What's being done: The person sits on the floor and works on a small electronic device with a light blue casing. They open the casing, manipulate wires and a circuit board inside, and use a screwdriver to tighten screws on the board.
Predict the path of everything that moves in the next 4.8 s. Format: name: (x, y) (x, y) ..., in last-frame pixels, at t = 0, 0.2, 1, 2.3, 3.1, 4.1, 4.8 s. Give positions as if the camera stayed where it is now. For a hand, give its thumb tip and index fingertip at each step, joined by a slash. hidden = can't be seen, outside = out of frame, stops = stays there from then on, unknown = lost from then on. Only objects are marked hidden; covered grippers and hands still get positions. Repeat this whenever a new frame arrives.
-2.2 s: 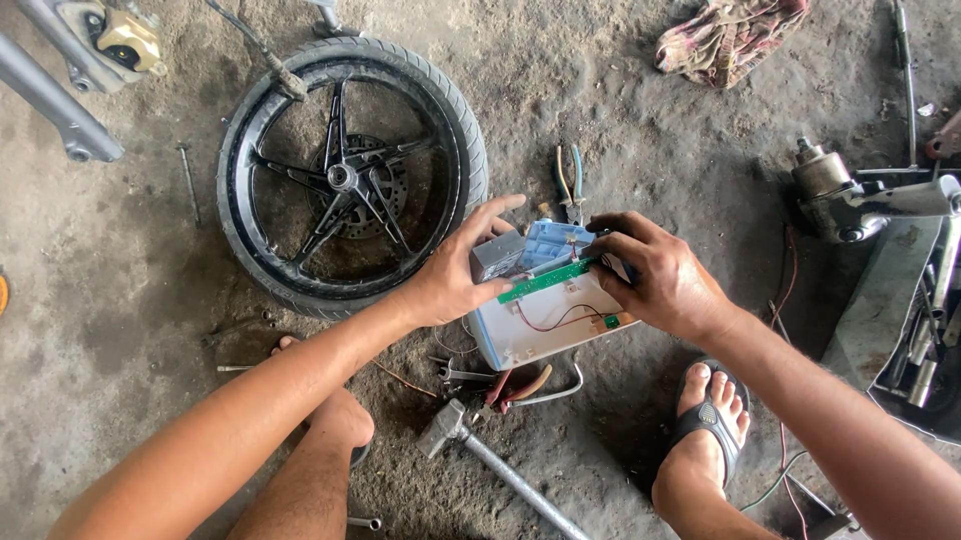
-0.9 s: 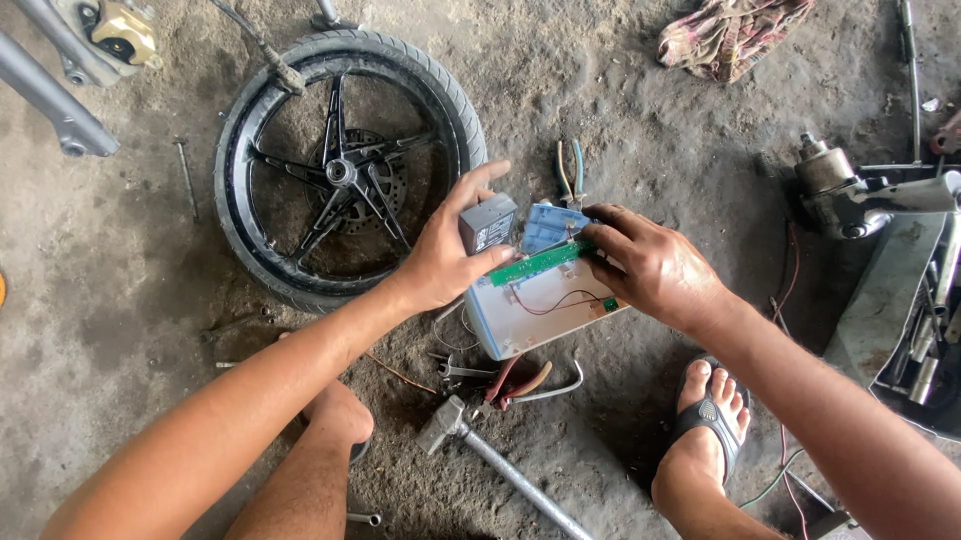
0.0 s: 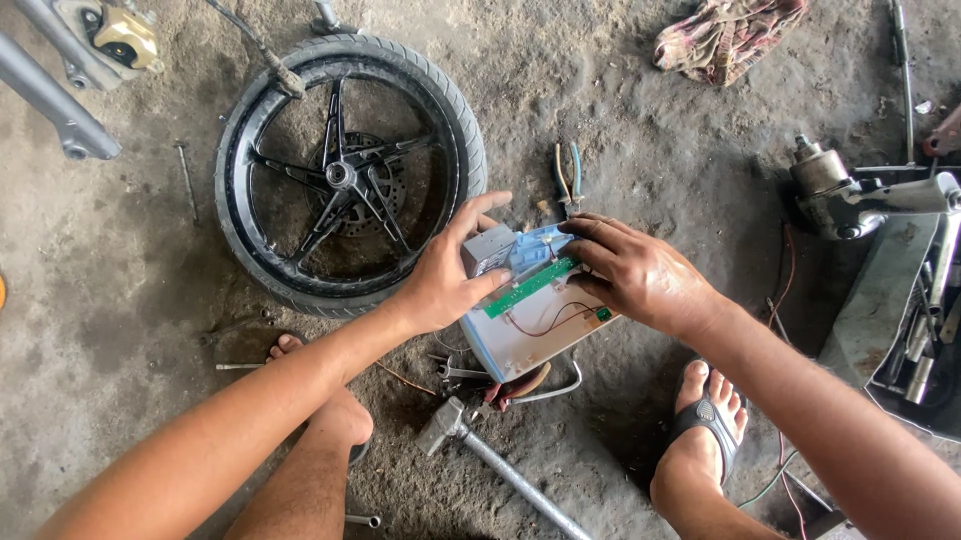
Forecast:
light blue and white device casing: (538, 306) (538, 304) (536, 301) (537, 287) stops
dark grey block battery: (488, 251) (487, 256) (480, 252) (507, 261) (503, 255) stops
left hand: (507, 275)/(508, 195) (508, 279)/(510, 202) (504, 276)/(502, 201) (502, 277)/(528, 206) (497, 270)/(520, 198) stops

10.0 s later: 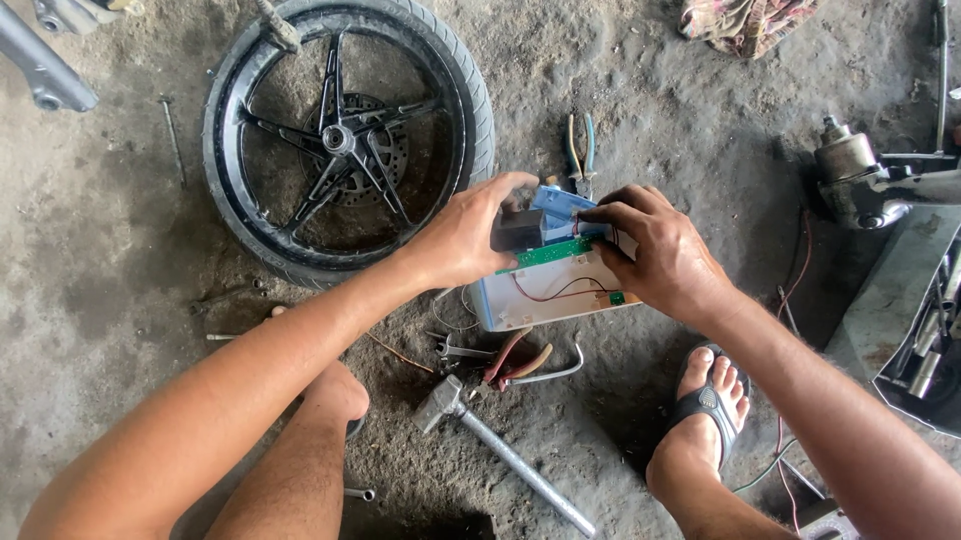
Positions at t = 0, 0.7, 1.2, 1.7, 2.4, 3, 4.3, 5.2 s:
light blue and white device casing: (556, 268) (557, 272) (559, 273) (557, 270) (567, 269) (571, 260) (559, 274) (499, 250)
dark grey block battery: (518, 229) (520, 232) (522, 231) (520, 213) (551, 297) (551, 285) (569, 292) (569, 292)
left hand: (512, 262)/(534, 183) (510, 266)/(533, 180) (509, 265)/(534, 180) (524, 233)/(529, 201) (541, 320)/(556, 280) (536, 331)/(563, 281) (558, 267)/(553, 250) (474, 245)/(473, 235)
right hand: (598, 248)/(587, 220) (590, 242)/(587, 229) (581, 252)/(591, 228) (582, 255)/(595, 226) (584, 255)/(600, 226) (593, 252)/(607, 225) (587, 263)/(598, 230) (688, 239)/(704, 227)

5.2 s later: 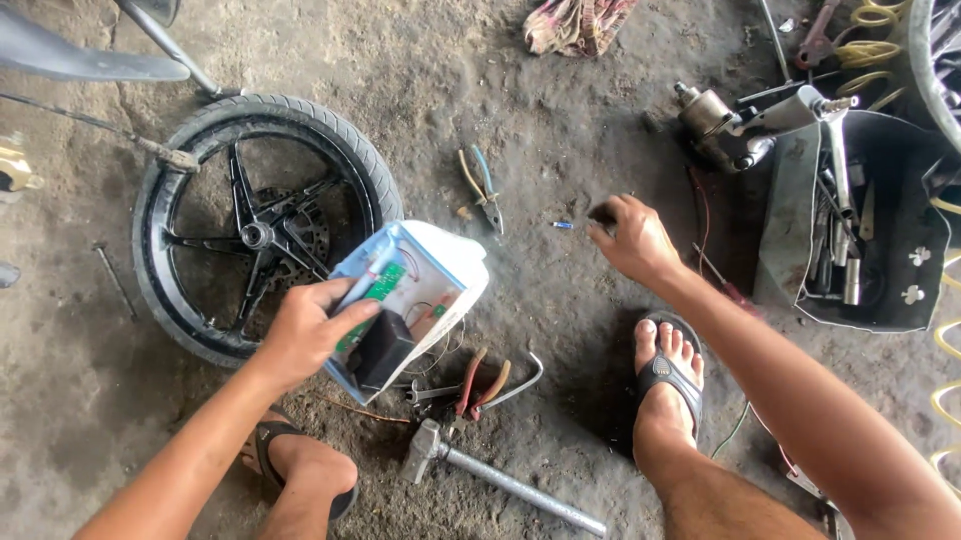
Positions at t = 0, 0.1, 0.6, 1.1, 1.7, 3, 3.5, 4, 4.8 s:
light blue and white device casing: (405, 305) (396, 304) (306, 262) (286, 264) (297, 278) (380, 224) (357, 233) (265, 206) (363, 236)
red-handled cutting pliers: (478, 388) (478, 388) (478, 388) (478, 388) (470, 402) (544, 470) stops
bent metal hex key: (521, 386) (521, 386) (521, 386) (524, 409) (577, 438) stops
red-handled screwdriver: (728, 287) (728, 287) (728, 287) (728, 287) (728, 287) (728, 287) (763, 297) (774, 282) (809, 283)
left hand: (377, 309)/(379, 298) (366, 308)/(369, 297) (299, 264)/(258, 310) (273, 270)/(241, 317) (281, 288)/(269, 324) (358, 237)/(341, 261) (322, 245)/(323, 233) (235, 222)/(234, 213) (333, 250)/(333, 236)
right hand: (589, 234)/(599, 220) (593, 251)/(601, 238) (556, 359)/(547, 341) (566, 399)/(558, 393) (516, 386)/(495, 381) (605, 407)/(603, 395) (706, 285)/(708, 275) (766, 280)/(778, 283) (781, 290)/(783, 293)

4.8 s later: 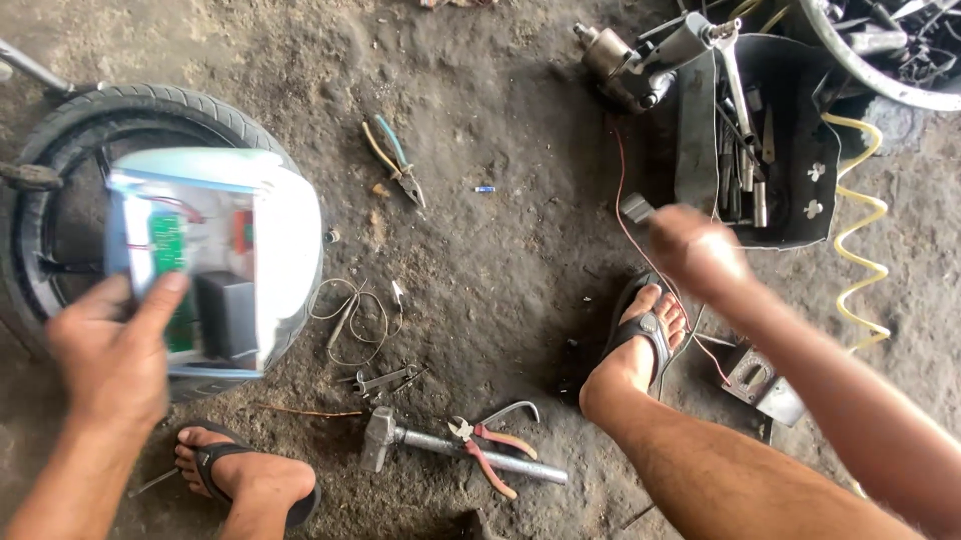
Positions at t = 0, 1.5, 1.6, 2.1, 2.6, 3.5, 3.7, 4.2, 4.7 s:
light blue and white device casing: (213, 262) (410, 271) (406, 271) (405, 268) (413, 263) (396, 268) stops
red-handled screwdriver: (661, 228) (500, 269) (501, 269) (496, 274) (383, 220) (224, 339) (220, 345) (214, 360) (194, 370)
left hand: (176, 286)/(174, 270) (390, 271)/(387, 259) (389, 272)/(385, 258) (388, 270)/(382, 253) stops
right hand: (661, 230)/(664, 233) (514, 273)/(519, 264) (517, 271)/(521, 266) (521, 273)/(525, 267) (504, 198)/(506, 183) (413, 242)/(411, 237) (406, 245)/(406, 239) (422, 251)/(419, 246) (407, 252)/(409, 248)

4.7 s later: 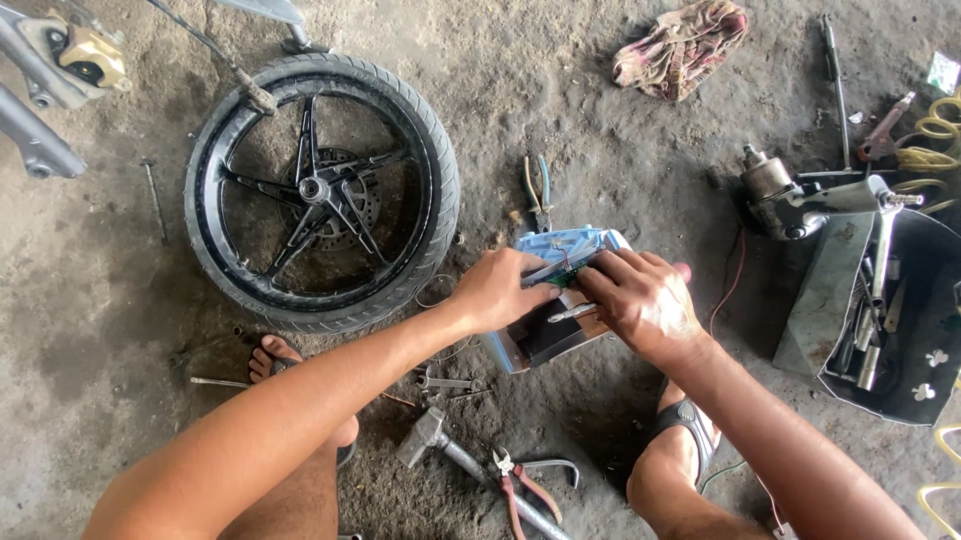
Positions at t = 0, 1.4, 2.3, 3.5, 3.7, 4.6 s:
light blue and white device casing: (556, 297) (561, 298) (558, 291) (562, 282) stops
red-handled screwdriver: (595, 305) (650, 276) (624, 331) (544, 308) (543, 306) (544, 314)
right hand: (581, 281)/(582, 279) (628, 278)/(635, 254) (616, 342)/(623, 329) (552, 305)/(545, 301) (558, 304)/(551, 298) (546, 306)/(553, 304)

